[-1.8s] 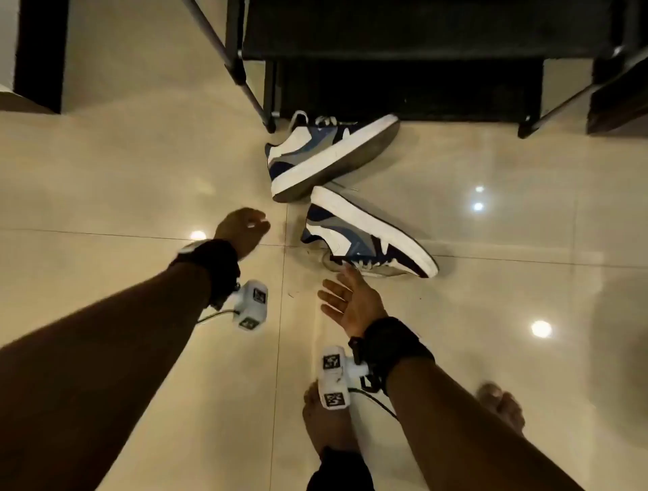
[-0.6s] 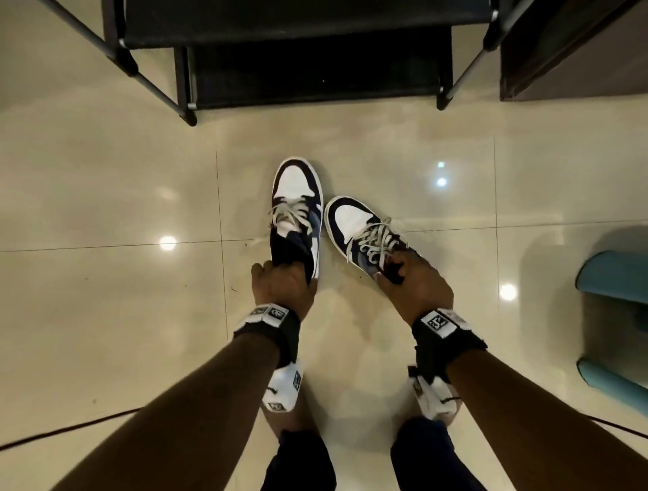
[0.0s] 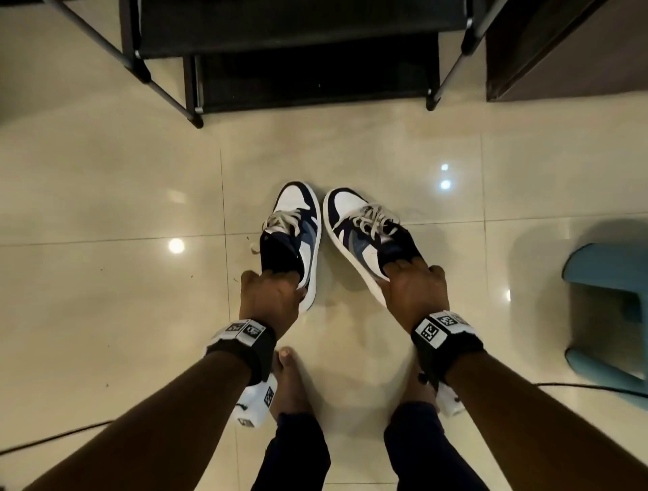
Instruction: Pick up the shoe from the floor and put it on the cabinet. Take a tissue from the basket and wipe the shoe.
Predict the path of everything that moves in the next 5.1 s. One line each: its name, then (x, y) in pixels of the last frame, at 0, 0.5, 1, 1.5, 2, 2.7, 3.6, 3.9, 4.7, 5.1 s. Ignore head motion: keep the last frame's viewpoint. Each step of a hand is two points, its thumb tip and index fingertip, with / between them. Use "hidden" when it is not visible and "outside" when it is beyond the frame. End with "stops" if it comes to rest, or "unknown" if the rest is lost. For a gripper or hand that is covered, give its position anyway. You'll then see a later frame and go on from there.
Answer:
blue and white sneaker: (291, 243) hidden hidden hidden hidden hidden outside outside outside outside
blue and white sneaker: (369, 237) hidden hidden hidden hidden hidden outside outside outside outside

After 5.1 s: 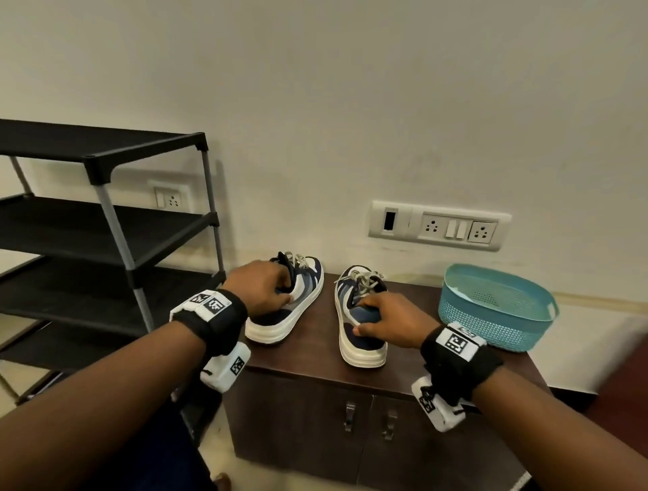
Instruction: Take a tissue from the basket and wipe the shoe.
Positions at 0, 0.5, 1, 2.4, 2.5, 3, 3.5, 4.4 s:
blue and white sneaker: (291, 297) (283, 281) stops
blue and white sneaker: (359, 314) (364, 314) (364, 319) (386, 339) (383, 339) (377, 336) stops
left hand: (292, 293)/(287, 284) (358, 297)/(347, 288) (357, 305)/(349, 297) (381, 309)/(378, 289) (376, 312)/(372, 291) (378, 299)/(374, 281) (396, 288)/(397, 286) (405, 278)/(405, 282)
right hand: (353, 330)/(359, 321) (396, 273)/(396, 282) (380, 298)/(389, 310) (385, 284)/(388, 280) (385, 281)/(393, 280) (392, 279)/(400, 285) (478, 290)/(479, 301) (463, 294)/(462, 293)

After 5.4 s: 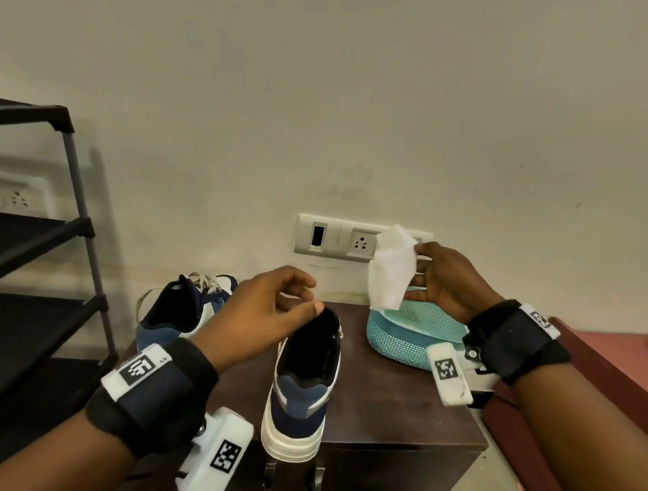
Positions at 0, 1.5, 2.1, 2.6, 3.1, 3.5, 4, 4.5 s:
blue and white sneaker: (303, 383) (301, 386) (292, 342) (275, 355) (275, 353) (264, 353) (257, 352) (258, 354)
white tissue: (391, 267) (357, 305) (362, 323) (303, 354) (319, 332) (271, 394) (258, 423) (276, 382)
left hand: (324, 307)/(317, 286) (325, 369)/(311, 368) (292, 322)/(280, 334) (257, 360)/(264, 364) (268, 336)/(280, 329) (252, 340)/(262, 339) (242, 342)/(256, 341) (242, 342)/(253, 340)
right hand: (417, 249)/(403, 252) (366, 300)/(360, 293) (364, 316)/(363, 313) (309, 363)/(293, 347) (324, 331)/(310, 315) (290, 412)/(263, 387) (279, 441)/(242, 433) (301, 388)/(269, 380)

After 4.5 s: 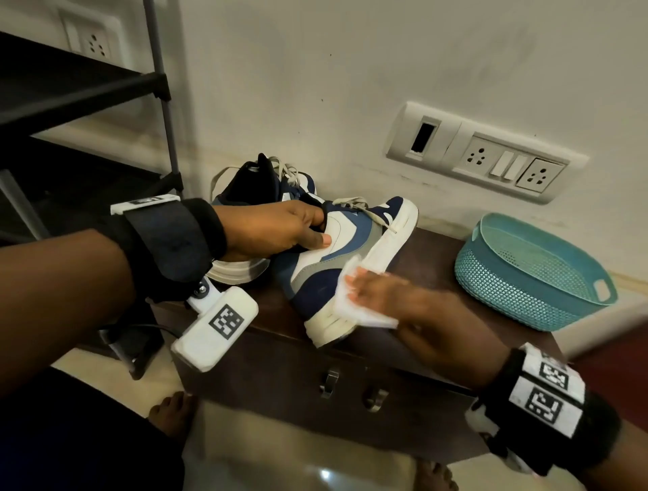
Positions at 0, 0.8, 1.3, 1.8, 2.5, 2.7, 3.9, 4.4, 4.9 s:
blue and white sneaker: (339, 261) (348, 251) (345, 262) (351, 257) (354, 257) (347, 270) (360, 272) (367, 270) (360, 274)
white tissue: (359, 296) (331, 280) (355, 272) (327, 315) (329, 300) (360, 248) (358, 262) (327, 310) (396, 258)
left hand: (324, 243)/(334, 245) (332, 214)/(320, 224) (338, 216)/(322, 225) (343, 219)/(326, 230) (338, 219)/(330, 224) (346, 222)/(336, 228) (363, 184)/(371, 250) (363, 190)/(374, 253) (365, 211)/(360, 257)
right hand: (387, 309)/(352, 291) (350, 295)/(324, 276) (361, 297)/(339, 261) (344, 336)/(313, 322) (338, 331)/(307, 299) (376, 278)/(354, 248) (361, 311)/(336, 269) (338, 353)/(305, 322) (401, 299)/(385, 265)

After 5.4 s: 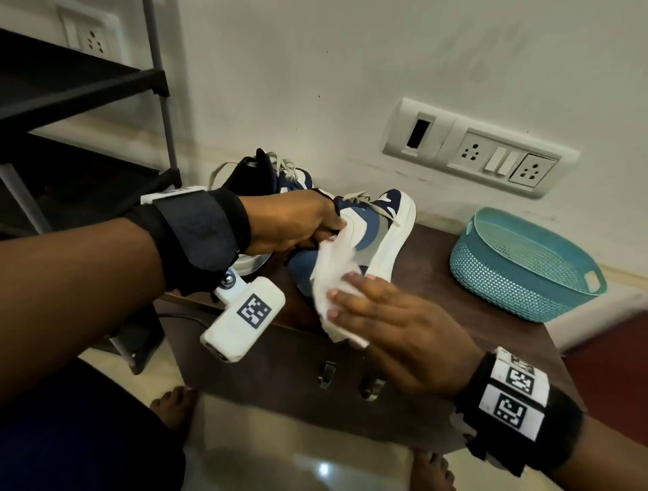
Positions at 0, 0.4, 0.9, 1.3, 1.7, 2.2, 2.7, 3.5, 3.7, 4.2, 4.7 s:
blue and white sneaker: (354, 253) (339, 258) (340, 257) (341, 259) (340, 259) (334, 256) (338, 247) (337, 251) (334, 253) (339, 257) (335, 261)
white tissue: (336, 283) (421, 239) (368, 242) (385, 239) (379, 251) (345, 253) (321, 313) (345, 287) (360, 272) (414, 203) (352, 222)
left hand: (336, 225)/(333, 226) (330, 221)/(316, 224) (331, 223)/(317, 223) (339, 224)/(323, 223) (338, 224)/(323, 227) (326, 222)/(314, 222) (323, 221)/(309, 223) (326, 221)/(314, 226) (321, 222)/(311, 225) (344, 223)/(337, 228) (337, 185)/(336, 229)
right hand: (360, 334)/(333, 308) (460, 224)/(438, 227) (369, 269)/(357, 264) (386, 228)/(389, 225) (375, 243)/(378, 231) (362, 286)/(342, 256) (362, 320)/(326, 317) (375, 302)/(350, 292) (381, 294)/(362, 276) (433, 219)/(424, 198) (367, 241)/(352, 220)

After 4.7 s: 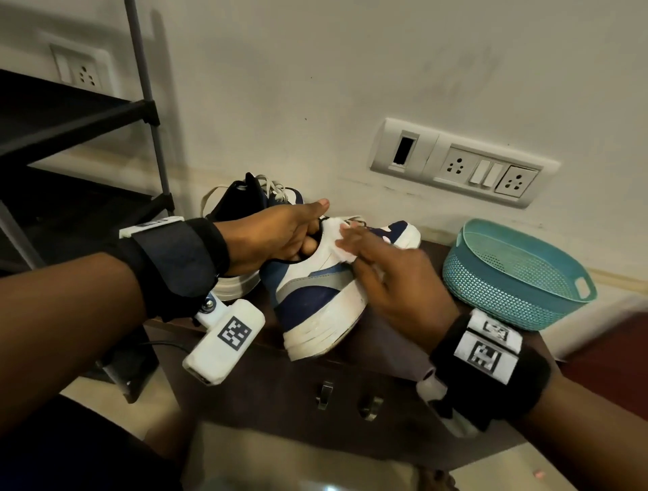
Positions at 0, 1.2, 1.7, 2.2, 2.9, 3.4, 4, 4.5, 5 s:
white tissue: (341, 241) (360, 242) (346, 248) (396, 216) (362, 247) (363, 252) (368, 267) (337, 304) (372, 273)
left hand: (325, 205)/(325, 249) (324, 221)/(314, 241) (327, 228)/(321, 243) (325, 228)/(313, 236) (309, 227)/(298, 237) (312, 226)/(301, 239) (311, 227)/(300, 240) (310, 230)/(298, 242) (311, 226)/(300, 235)
right hand: (357, 260)/(340, 240) (370, 255)/(358, 232) (360, 268)/(338, 237) (406, 226)/(394, 207) (385, 266)/(355, 240) (373, 274)/(352, 250) (382, 292)/(361, 257) (363, 329)/(330, 302) (387, 294)/(364, 276)

